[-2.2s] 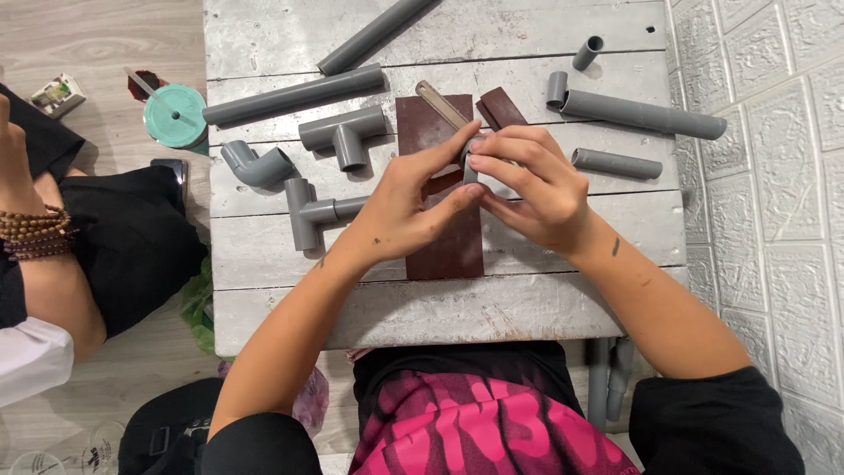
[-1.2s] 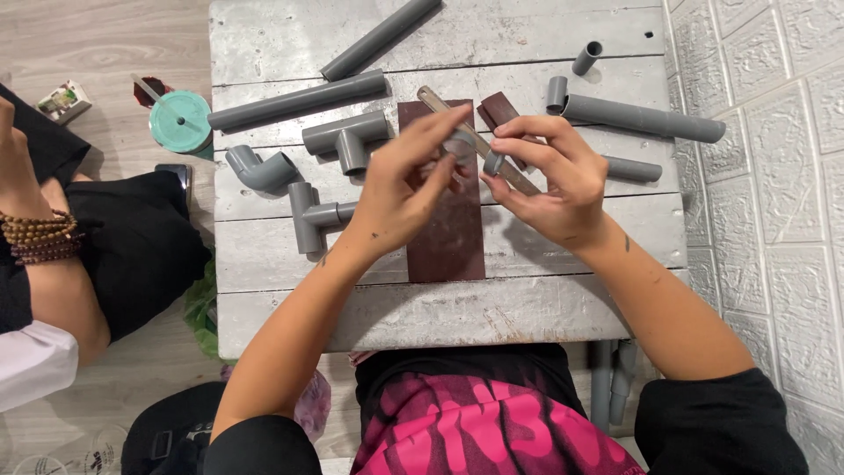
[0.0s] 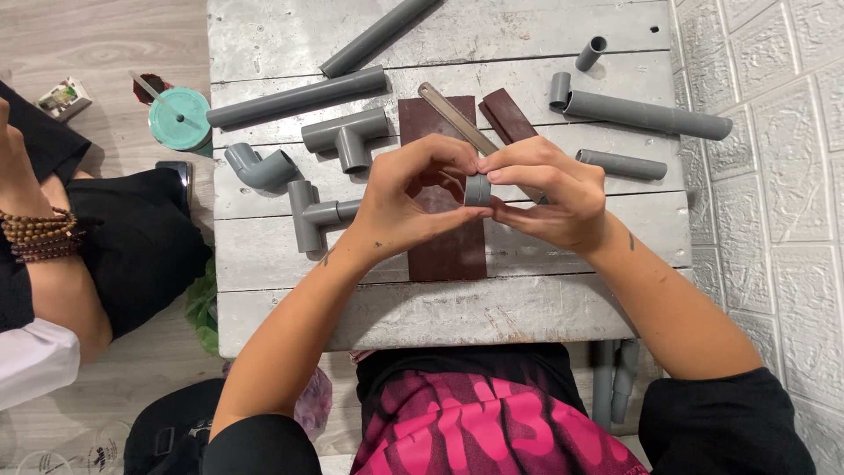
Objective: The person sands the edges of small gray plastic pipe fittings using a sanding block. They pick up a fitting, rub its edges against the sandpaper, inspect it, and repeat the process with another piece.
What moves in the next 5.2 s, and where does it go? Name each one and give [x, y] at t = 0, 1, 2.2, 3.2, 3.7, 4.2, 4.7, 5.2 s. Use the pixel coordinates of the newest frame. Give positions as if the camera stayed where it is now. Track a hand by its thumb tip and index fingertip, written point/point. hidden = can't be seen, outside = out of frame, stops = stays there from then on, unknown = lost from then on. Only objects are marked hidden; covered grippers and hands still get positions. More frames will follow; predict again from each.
left hand: [486, 207]/[472, 169] [482, 221]/[472, 183] [479, 223]/[477, 176] [478, 213]/[472, 168] [475, 210]/[463, 139] [478, 208]/[468, 138] stops
right hand: [473, 191]/[486, 177] [476, 193]/[488, 184] [474, 196]/[484, 191] [471, 191]/[489, 171] [472, 193]/[499, 159] [472, 191]/[492, 161] [476, 182]/[489, 168] [477, 180]/[487, 173]

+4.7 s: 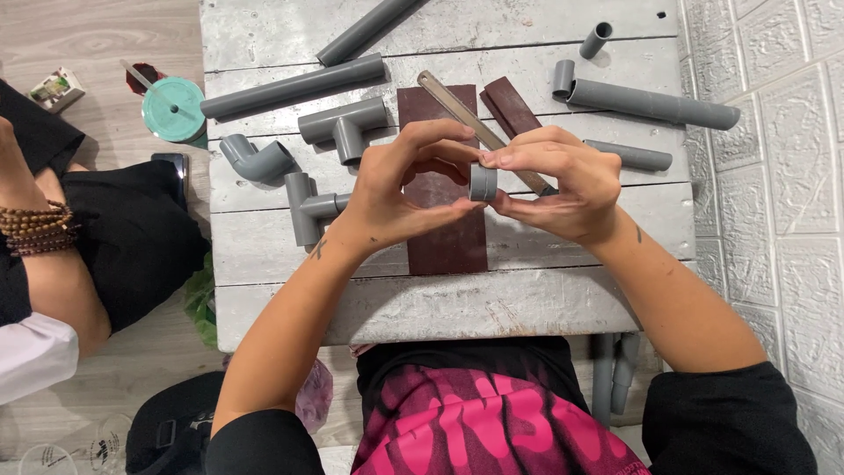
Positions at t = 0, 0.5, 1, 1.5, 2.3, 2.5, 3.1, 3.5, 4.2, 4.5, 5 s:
small gray plastic pipe ring: [476, 182] [477, 180] [433, 134] [423, 130] stops
small gray plastic pipe ring: [491, 183] [490, 181] [486, 198] [484, 194] [481, 159] [469, 146] [448, 127] stops
folded brown sandpaper block: [512, 111] [512, 111] [512, 111] [512, 111] [512, 111] [512, 111] [497, 98] [502, 102] [490, 119] [471, 141] [463, 152]
left hand: [480, 193]/[468, 123] [481, 193]/[469, 124] [429, 145]/[439, 112] [478, 192]/[493, 144] [486, 184]/[486, 132] [473, 173]/[475, 121] [422, 121]/[455, 88] [419, 117]/[445, 99] [452, 139]/[448, 105] [454, 139]/[448, 109] [454, 141]/[450, 118]
right hand: [478, 171]/[492, 157] [480, 170]/[490, 163] [478, 192]/[491, 189] [473, 192]/[484, 186] [485, 161]/[503, 132] [573, 75]/[564, 67] [507, 132]/[505, 94] [519, 132]/[496, 92] [499, 152]/[495, 72] [475, 178]/[468, 101] [469, 192]/[460, 111]

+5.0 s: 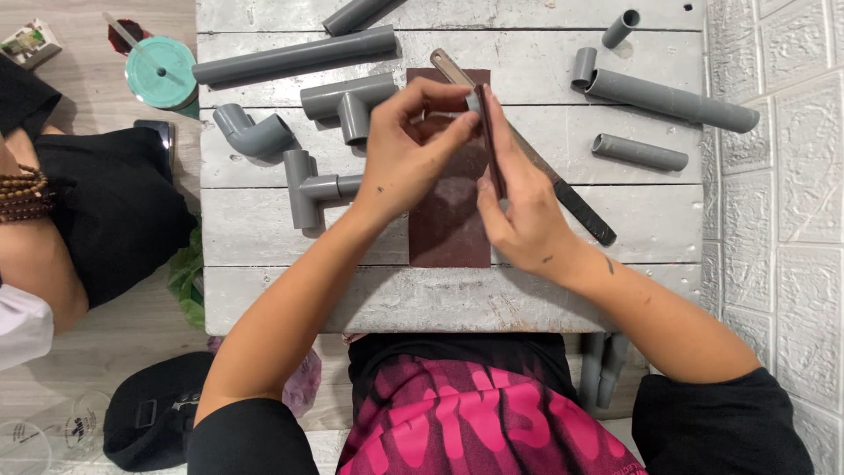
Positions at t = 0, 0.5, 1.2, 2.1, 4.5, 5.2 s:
small gray plastic pipe ring: [473, 106] [473, 102] [463, 163] [462, 169] hidden [472, 221]
folded brown sandpaper block: [489, 140] [487, 140] [534, 90] stops
left hand: [477, 126]/[474, 101] [472, 123]/[469, 97] [451, 179]/[482, 133] [426, 203]/[420, 153] [421, 192]/[422, 138] [433, 249]/[432, 135]
right hand: [488, 183]/[490, 95] [488, 189]/[485, 97] [505, 147]/[494, 133] [461, 179]/[458, 171] unknown

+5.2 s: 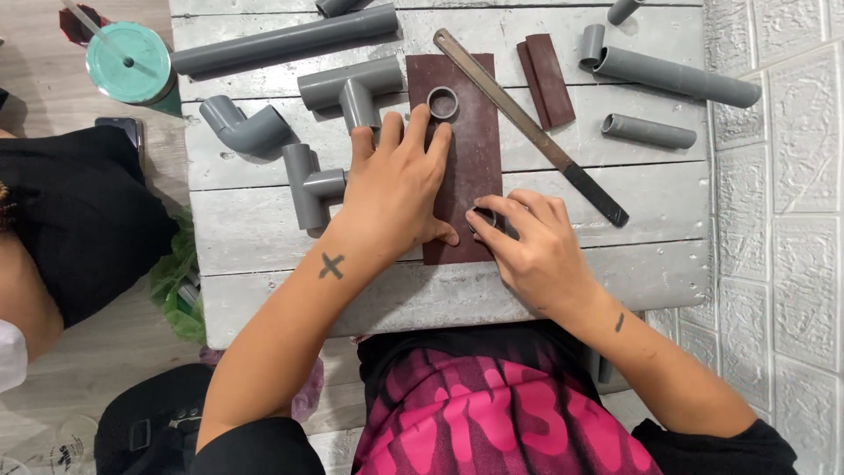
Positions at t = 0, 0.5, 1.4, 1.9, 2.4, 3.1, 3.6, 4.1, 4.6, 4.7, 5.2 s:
small gray plastic pipe ring: [487, 220] [475, 139] hidden hidden hidden hidden hidden hidden hidden hidden hidden
right hand: [472, 227]/[463, 215] [468, 143]/[454, 139] [475, 228]/[457, 204] [460, 143]/[443, 119] [469, 161]/[449, 138] [468, 138]/[455, 107] [467, 213]/[461, 171] [460, 151]/[454, 108] [466, 214]/[462, 170] [469, 237]/[466, 195] [455, 127]/[451, 83]

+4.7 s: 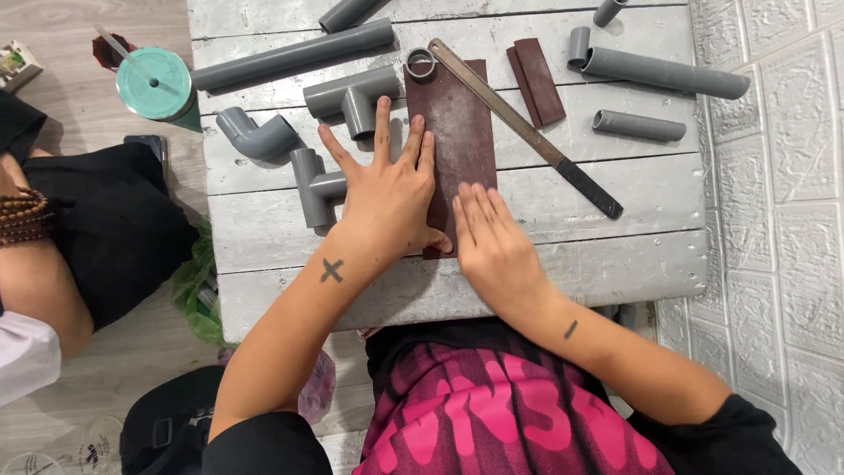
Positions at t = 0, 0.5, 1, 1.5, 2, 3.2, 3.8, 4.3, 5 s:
right hand: [464, 234]/[459, 194] [448, 131]/[442, 91] [468, 231]/[459, 191] [442, 131]/[437, 92] [464, 240]/[457, 202] [465, 218]/[448, 195] [456, 151]/[437, 125] [462, 172]/[447, 149] [472, 230]/[451, 205]

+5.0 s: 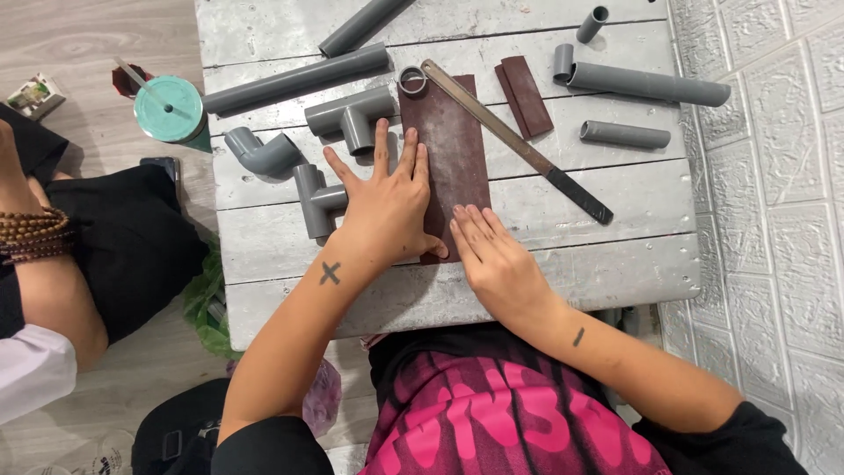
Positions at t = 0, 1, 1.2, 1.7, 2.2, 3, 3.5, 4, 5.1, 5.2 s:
small gray plastic pipe ring: [413, 82] [413, 82] [413, 82] [413, 82] [413, 82] [413, 82] [417, 81] [437, 131] [455, 161] [454, 163]
small gray plastic pipe ring: hidden hidden hidden hidden [478, 256] [527, 283] [484, 161] [492, 162] [485, 160] [485, 161]
left hand: [435, 261]/[415, 150] [434, 260]/[416, 151] [432, 258]/[417, 150] [430, 257]/[416, 148] [442, 247]/[423, 149] [461, 187]/[479, 159] [404, 98]/[401, 78] [428, 133]/[437, 142] [468, 153]/[475, 129] [468, 152]/[476, 132]
right hand: [467, 239]/[446, 216] [472, 236]/[452, 213] [462, 200]/[443, 178] [454, 182]/[438, 160] [488, 268]/[474, 237] [545, 295]/[527, 259] [495, 165]/[470, 148] [500, 152]/[501, 155] [491, 157]/[497, 157] [489, 160]/[495, 158]

